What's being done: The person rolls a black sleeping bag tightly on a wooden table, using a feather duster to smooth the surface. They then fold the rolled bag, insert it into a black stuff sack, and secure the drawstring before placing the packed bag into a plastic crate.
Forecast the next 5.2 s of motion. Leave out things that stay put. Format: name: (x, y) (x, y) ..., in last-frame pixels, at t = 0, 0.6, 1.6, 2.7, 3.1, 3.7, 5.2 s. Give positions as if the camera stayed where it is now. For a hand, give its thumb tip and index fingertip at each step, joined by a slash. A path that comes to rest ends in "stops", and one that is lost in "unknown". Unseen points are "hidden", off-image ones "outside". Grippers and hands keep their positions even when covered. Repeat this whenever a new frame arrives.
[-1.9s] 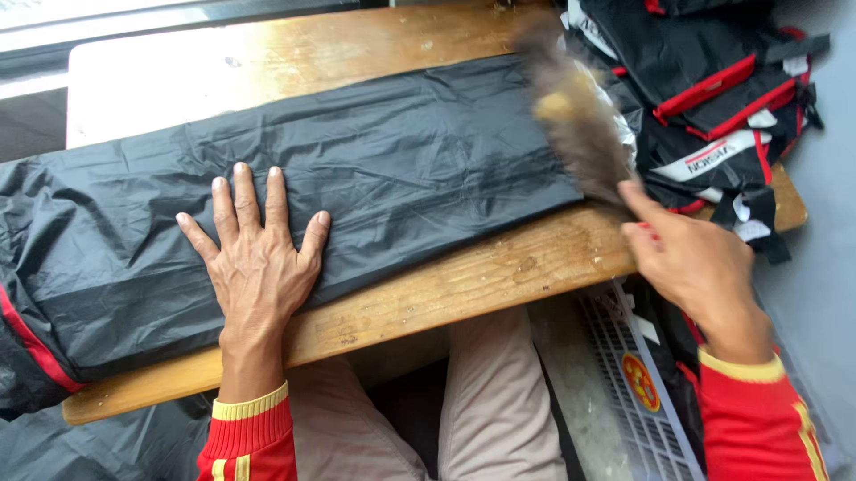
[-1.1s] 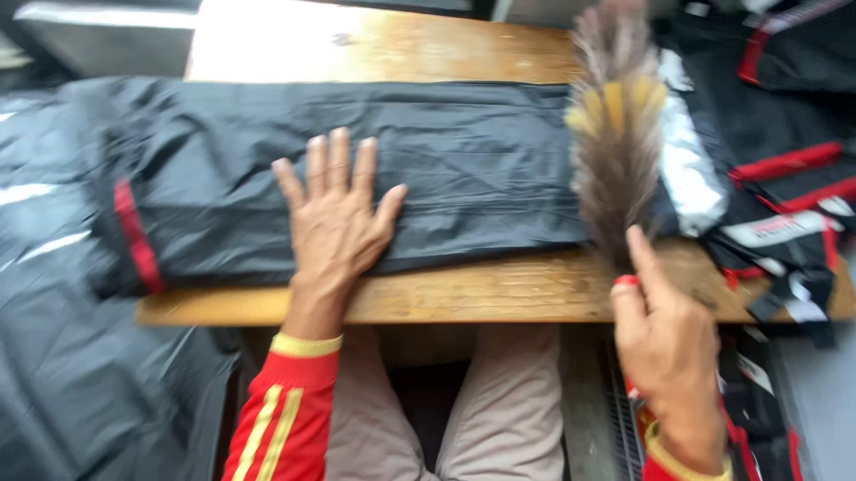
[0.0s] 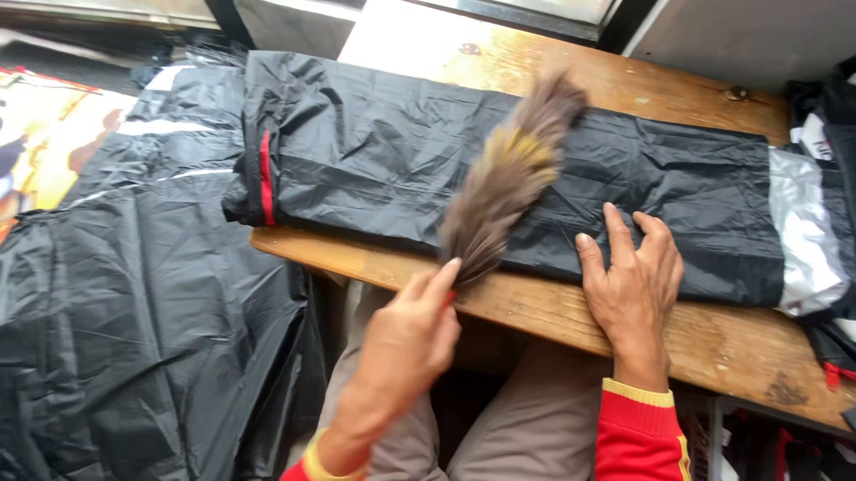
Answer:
black sleeping bag with silver band: (535, 184) (543, 183) (515, 181) (515, 181) (521, 180) (523, 223) (510, 194)
feather duster with red handle: (498, 198) (478, 206) (618, 191) outside outside outside outside
left hand: (448, 314)/(455, 262) (391, 313)/(397, 274) (506, 335)/(524, 299) (475, 125)/(494, 85) (464, 133)/(476, 72) (434, 156)/(442, 124) (398, 247)/(409, 221)
right hand: (584, 242)/(610, 209) (586, 241)/(616, 206) (510, 293)/(534, 234) outside outside (587, 169)/(593, 120) (677, 328)/(658, 300)

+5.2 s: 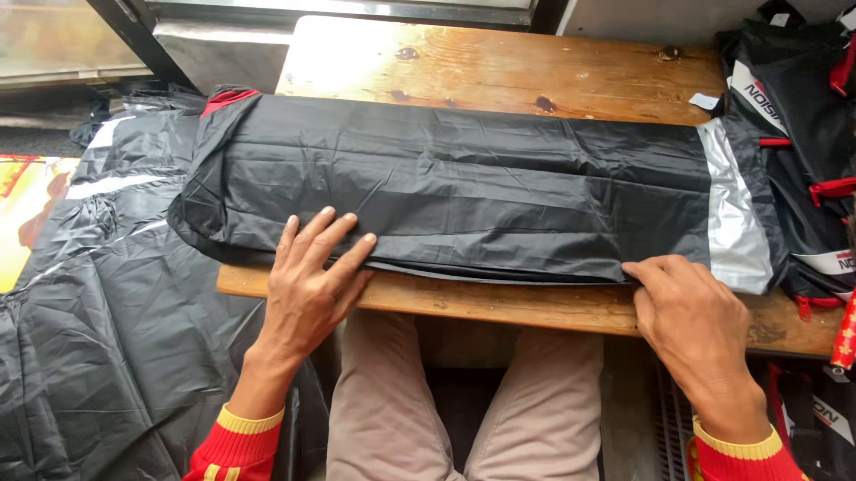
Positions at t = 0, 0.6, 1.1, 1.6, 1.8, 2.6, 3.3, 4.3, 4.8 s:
black sleeping bag with silver band: (471, 191) (469, 192) (478, 196) (474, 191) (473, 191) (464, 195) (461, 210) (464, 200) (484, 205)
feather duster with red handle: (847, 314) (847, 314) (847, 314) (847, 314) (847, 314) outside (480, 193) (723, 198) (344, 226)
left hand: (368, 266)/(373, 239) (377, 267)/(384, 265) (377, 267)/(383, 266) (464, 224)/(446, 181) (465, 229)/(446, 182) (486, 260)/(447, 178) (481, 258)/(442, 186) (488, 265)/(459, 203) (478, 315)/(488, 259)
right hand: (650, 290)/(628, 267) (640, 291)/(646, 281) (515, 281)/(512, 273) (513, 286)/(514, 277) (481, 267)/(492, 240) outside (523, 320)/(524, 265) (724, 351)/(731, 298) (384, 365)/(373, 310)

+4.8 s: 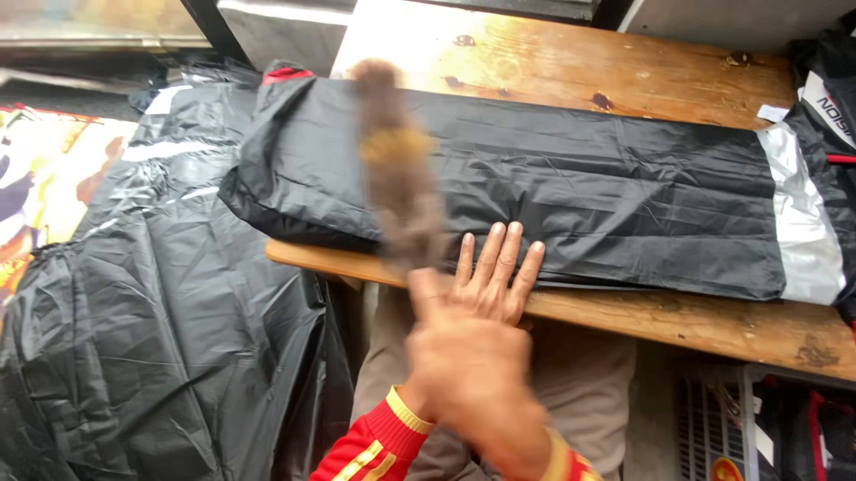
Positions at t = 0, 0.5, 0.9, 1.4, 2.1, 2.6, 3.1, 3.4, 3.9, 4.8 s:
black sleeping bag with silver band: (535, 194) (531, 193) (542, 189) (546, 187) (533, 187) (531, 185) (545, 177) (528, 191) (530, 189) (503, 182)
feather duster with red handle: (404, 198) (446, 191) (486, 173) (399, 202) (724, 215) (619, 215) (527, 219) (833, 200) outside outside
left hand: (521, 302)/(539, 246) (446, 283)/(508, 238) (501, 285)/(537, 243) (515, 282)/(545, 244) (523, 285)/(549, 244) (522, 285)/(554, 244) (530, 288)/(544, 257) (520, 287)/(556, 245) (565, 329)/(563, 244) (482, 155)/(462, 121)
right hand: (429, 338)/(422, 284) (436, 323)/(440, 278) (473, 320)/(479, 263) (469, 364)/(453, 309) (719, 339)/(725, 301) (676, 349)/(667, 306) (606, 353)/(594, 304) (831, 325)/(843, 278) outside (492, 168)/(524, 131)

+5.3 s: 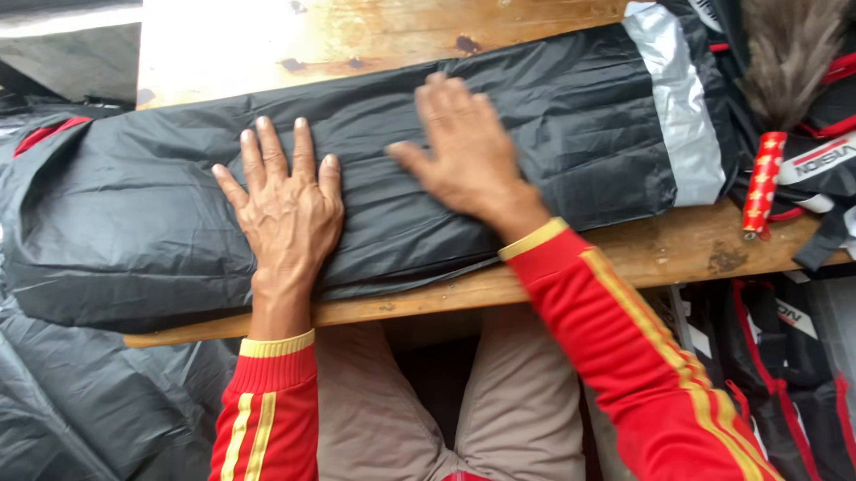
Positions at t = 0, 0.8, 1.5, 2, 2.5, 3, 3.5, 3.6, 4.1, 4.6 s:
black sleeping bag with silver band: (374, 180) (394, 180) (395, 181) (417, 178) (418, 171) (401, 173) (402, 176) (414, 177) (398, 180) (385, 183)
left hand: (331, 163)/(301, 123) (335, 165)/(305, 125) (278, 188)/(246, 156) (214, 210)/(174, 165) (240, 194)/(183, 149) (240, 192)/(185, 153) (241, 196)/(181, 154) (241, 196)/(183, 155) (242, 192)/(185, 151) (244, 191)/(191, 152)
right hand: (391, 148)/(422, 86) (454, 188)/(476, 116) (520, 175)/(536, 119) (519, 170)/(535, 115) (281, 209)/(297, 125) (533, 88)/(572, 41) (465, 197)/(470, 121) (470, 208)/(474, 143) (363, 199)/(418, 114) (414, 213)/(462, 145)

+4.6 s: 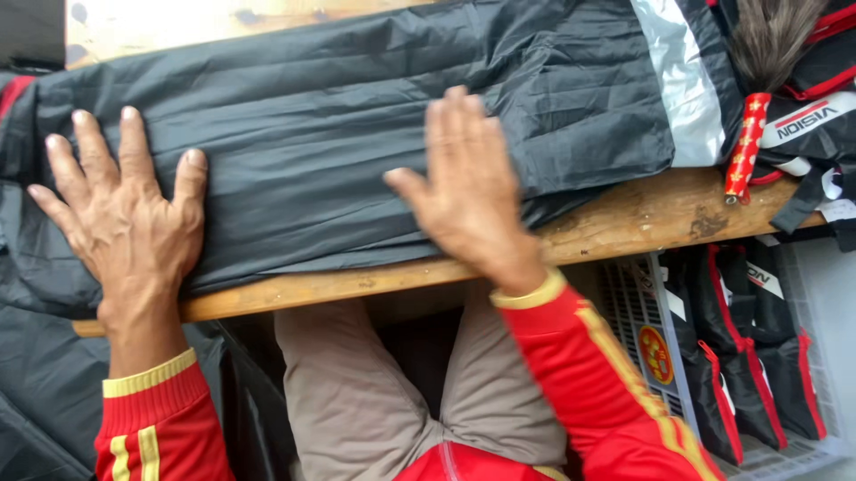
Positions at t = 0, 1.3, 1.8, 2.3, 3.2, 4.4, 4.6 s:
black sleeping bag with silver band: (354, 144) (364, 132) (359, 160) (374, 236) (378, 248) (363, 234) (372, 230)
left hand: (193, 157)/(125, 113) (243, 254)/(234, 229) (153, 277)/(133, 279) (210, 392)/(181, 302) (137, 253)/(106, 271) (144, 194)/(139, 216) (143, 192)/(132, 216)
right hand: (387, 177)/(437, 100) (540, 196)/(536, 144) (627, 186)/(583, 156) (687, 239)/(631, 218) (645, 187)/(630, 177) (561, 155)/(545, 135) (572, 149)/(557, 135)

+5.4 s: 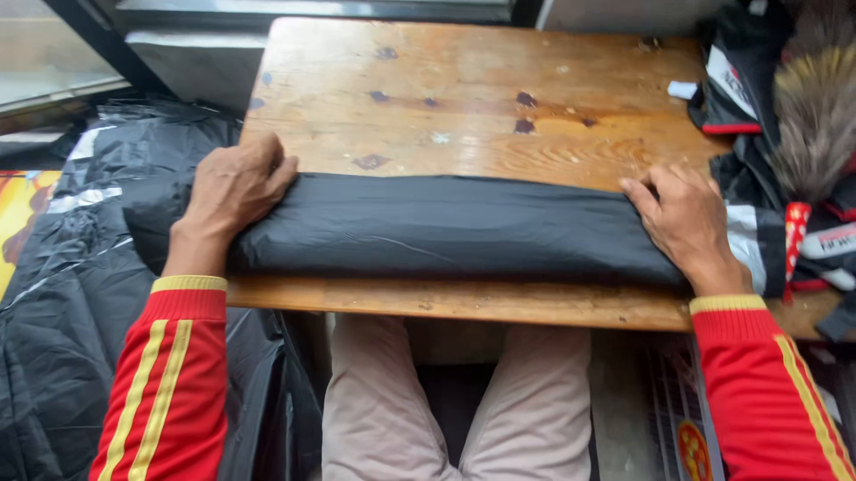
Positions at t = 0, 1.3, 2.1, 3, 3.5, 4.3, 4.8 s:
black sleeping bag with silver band: (448, 227) (438, 226) (435, 221) (431, 224) (436, 225) (432, 222) (453, 225)
left hand: (291, 159)/(267, 167) (293, 154)/(264, 171) (420, 171)/(406, 178) (416, 172)/(400, 180) (416, 177)/(403, 179) (425, 172)/(409, 178) (306, 180)/(302, 162)
right hand: (625, 187)/(643, 192) (543, 166)/(576, 187) (557, 157)/(595, 174) (580, 158)/(607, 167) (385, 252)/(425, 182) (607, 199)/(645, 159) (515, 219)/(535, 177)

